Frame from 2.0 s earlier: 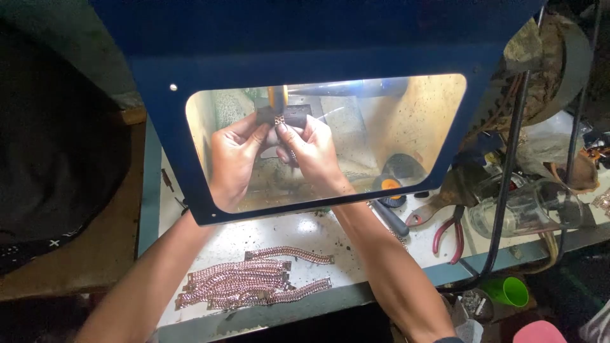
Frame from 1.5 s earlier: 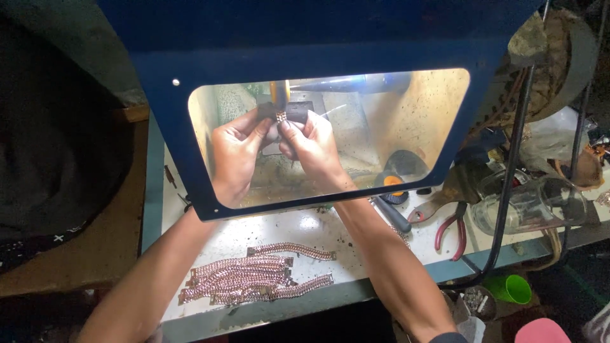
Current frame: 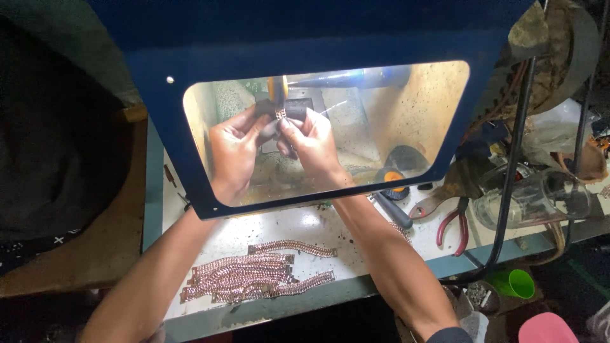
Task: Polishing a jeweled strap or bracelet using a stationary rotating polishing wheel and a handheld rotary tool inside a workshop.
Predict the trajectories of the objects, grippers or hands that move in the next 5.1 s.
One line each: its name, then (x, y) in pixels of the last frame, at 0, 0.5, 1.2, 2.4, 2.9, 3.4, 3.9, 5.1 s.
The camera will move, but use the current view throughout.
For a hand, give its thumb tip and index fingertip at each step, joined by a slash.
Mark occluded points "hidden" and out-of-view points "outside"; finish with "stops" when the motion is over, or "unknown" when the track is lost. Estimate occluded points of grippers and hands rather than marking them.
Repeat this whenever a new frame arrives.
right hand: (279, 119)/(275, 116) (281, 120)/(274, 116) (282, 122)/(277, 118) (277, 114)/(276, 122) (273, 113)/(273, 118) (276, 106)/(274, 115) (275, 109)/(273, 112) (277, 115)/(272, 120)

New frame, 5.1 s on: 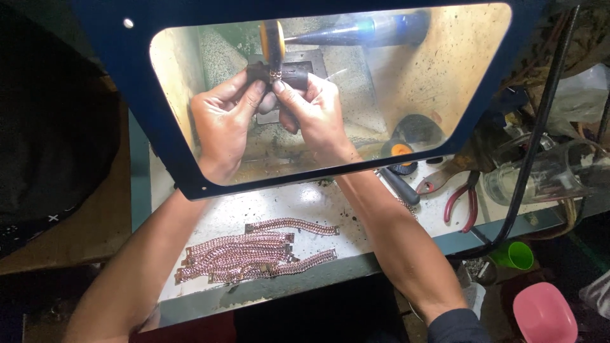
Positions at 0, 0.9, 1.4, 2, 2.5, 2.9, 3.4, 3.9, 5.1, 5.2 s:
rose-gold chain bracelet: (275, 77) (270, 74) (271, 86) (277, 96) (267, 114) (266, 117) (266, 117) (266, 115) (270, 93) (273, 83)
black cylindrical support: (287, 74) (286, 71) (283, 87) (293, 97) (306, 98) (306, 79) (303, 63) (311, 64) (289, 89) (290, 78)
green polishing compound block: hidden hidden hidden hidden hidden (286, 97) (278, 76) (285, 73) (272, 109) (271, 112)
left hand: (264, 82)/(258, 64) (262, 77)/(258, 55) (262, 99)/(241, 67) (272, 101)/(276, 101) (252, 93)/(253, 87) (249, 95)/(253, 83) (254, 93)/(256, 83) (255, 95)/(257, 84) (263, 78)/(258, 63) (259, 78)/(262, 63)
right hand: (272, 78)/(267, 84) (269, 78)/(268, 85) (271, 100)/(261, 94) (276, 107)/(270, 111) (300, 132)/(302, 115) (264, 110)/(285, 78) (262, 89)/(286, 51) (272, 87)/(296, 51) (271, 99)/(270, 101) (273, 88)/(273, 87)

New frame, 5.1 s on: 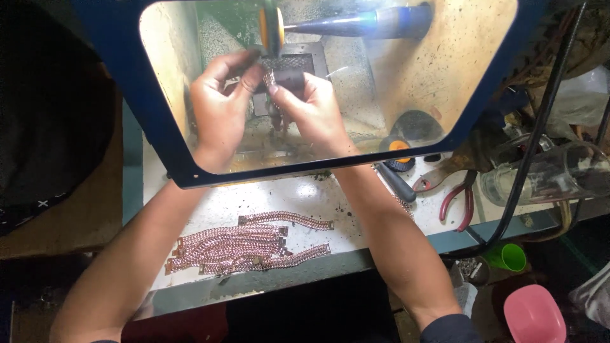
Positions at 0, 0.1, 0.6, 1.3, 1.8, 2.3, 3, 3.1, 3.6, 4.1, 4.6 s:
rose-gold chain bracelet: (270, 82) (273, 72) (275, 66) (276, 80) (273, 69) (276, 66) stops
black cylindrical support: (289, 79) (290, 68) stops
left hand: (263, 66)/(258, 51) (259, 65)/(262, 51) (268, 71)/(264, 51) (266, 68)/(271, 48) (264, 66)/(273, 52) (267, 68)/(269, 56) (269, 68)/(264, 51) stops
right hand: (270, 88)/(269, 91) (273, 77)/(273, 77) (274, 68)/(276, 77) (275, 70)/(273, 77) (273, 74)/(272, 77) (275, 73)/(272, 75) (277, 67)/(276, 72) (277, 68)/(276, 70) (275, 76)/(274, 71) (278, 67)/(276, 73) (277, 70)/(274, 72)

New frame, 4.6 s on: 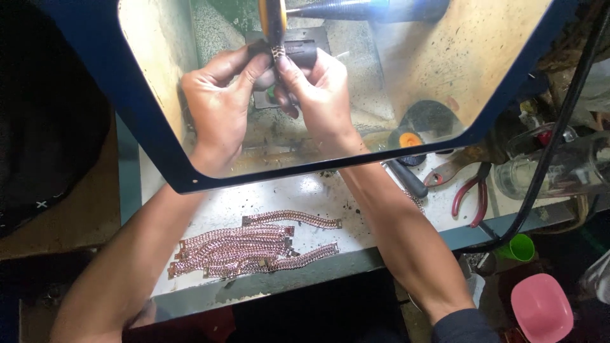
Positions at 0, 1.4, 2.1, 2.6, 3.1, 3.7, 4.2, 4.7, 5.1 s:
rose-gold chain bracelet: (278, 53) (276, 51) (281, 54) (275, 53) (272, 52) (284, 53) (273, 51) (270, 58) (273, 68)
black cylindrical support: (294, 52) (289, 52) (296, 55) (290, 52) (287, 55) (297, 55) (287, 53) (285, 61) (292, 67)
left hand: (269, 57)/(263, 37) (263, 52)/(252, 30) (271, 58)/(265, 41) (264, 51)/(255, 32) (263, 52)/(257, 37) (271, 59)/(261, 37) (262, 53)/(255, 36) (258, 65)/(246, 44) (266, 78)/(256, 59)
right hand: (278, 60)/(276, 62) (280, 59)/(275, 57) (280, 63)/(277, 61) (280, 56)/(275, 57) (270, 62)/(270, 62) (283, 64)/(281, 62) (274, 58)/(270, 61) (271, 78)/(263, 57) (274, 93)/(268, 63)

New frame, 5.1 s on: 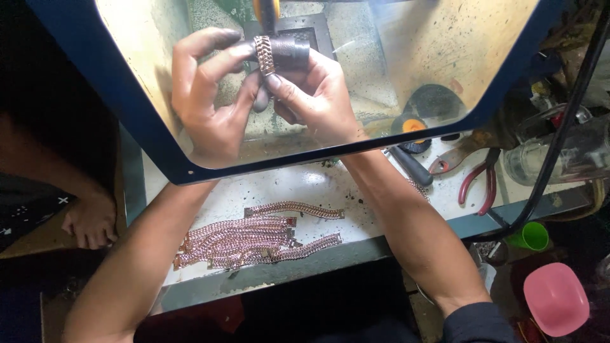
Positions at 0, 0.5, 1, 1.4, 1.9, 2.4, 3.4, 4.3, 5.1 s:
rose-gold chain bracelet: (265, 55) (261, 69) (266, 69) (278, 41) (278, 32) (272, 32) (270, 30) (257, 48) (275, 34)
black cylindrical support: (284, 53) (292, 59) (289, 59) (288, 53) (283, 38) (274, 38) (282, 37) (282, 49) (287, 37)
left hand: (258, 66)/(245, 46) (260, 64)/(253, 59) (250, 51)/(252, 56) (254, 43)/(258, 40) (246, 33)/(253, 34) (235, 32)/(246, 29) (232, 38)/(231, 44) (221, 47)/(223, 43) (241, 36)/(226, 27)
right hand: (267, 81)/(261, 50) (297, 54)/(278, 63) (276, 76)/(265, 60) (289, 52)/(300, 66) (292, 36)/(310, 50) (282, 36)/(298, 51) (290, 32)/(301, 51) (285, 66)/(275, 67) (293, 40)/(291, 48)

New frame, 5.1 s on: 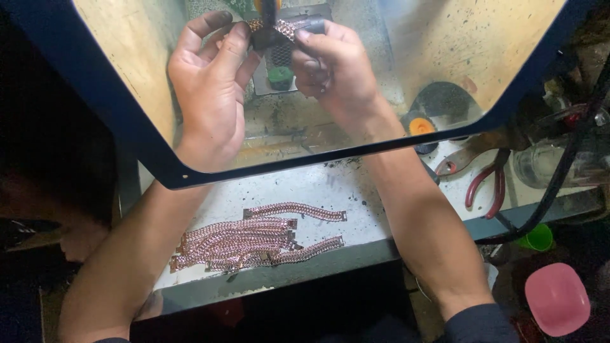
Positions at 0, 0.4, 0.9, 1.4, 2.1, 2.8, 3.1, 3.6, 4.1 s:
rose-gold chain bracelet: (278, 27) (253, 21) (263, 40) (274, 28) (259, 36) (286, 78) (285, 79) (276, 52) (280, 25)
black cylindrical support: (291, 30) (283, 29) (291, 42) (293, 39) (294, 33) (307, 26) (300, 26) (300, 46) (292, 32)
left hand: (242, 28)/(226, 18) (226, 31)/(220, 10) (237, 41)/(245, 30) (241, 31)/(241, 34) (232, 43)/(225, 49) (272, 61)/(269, 37) (280, 65)/(273, 54) (261, 42)/(260, 32) (243, 25)/(240, 11)
right hand: (297, 34)/(296, 42) (276, 37)/(272, 42) (281, 50)/(286, 58) (296, 38)/(293, 45) (284, 51)/(278, 47) (277, 49)/(287, 23) (275, 56)/(282, 28) (286, 63)/(287, 66) (299, 31)/(304, 42)

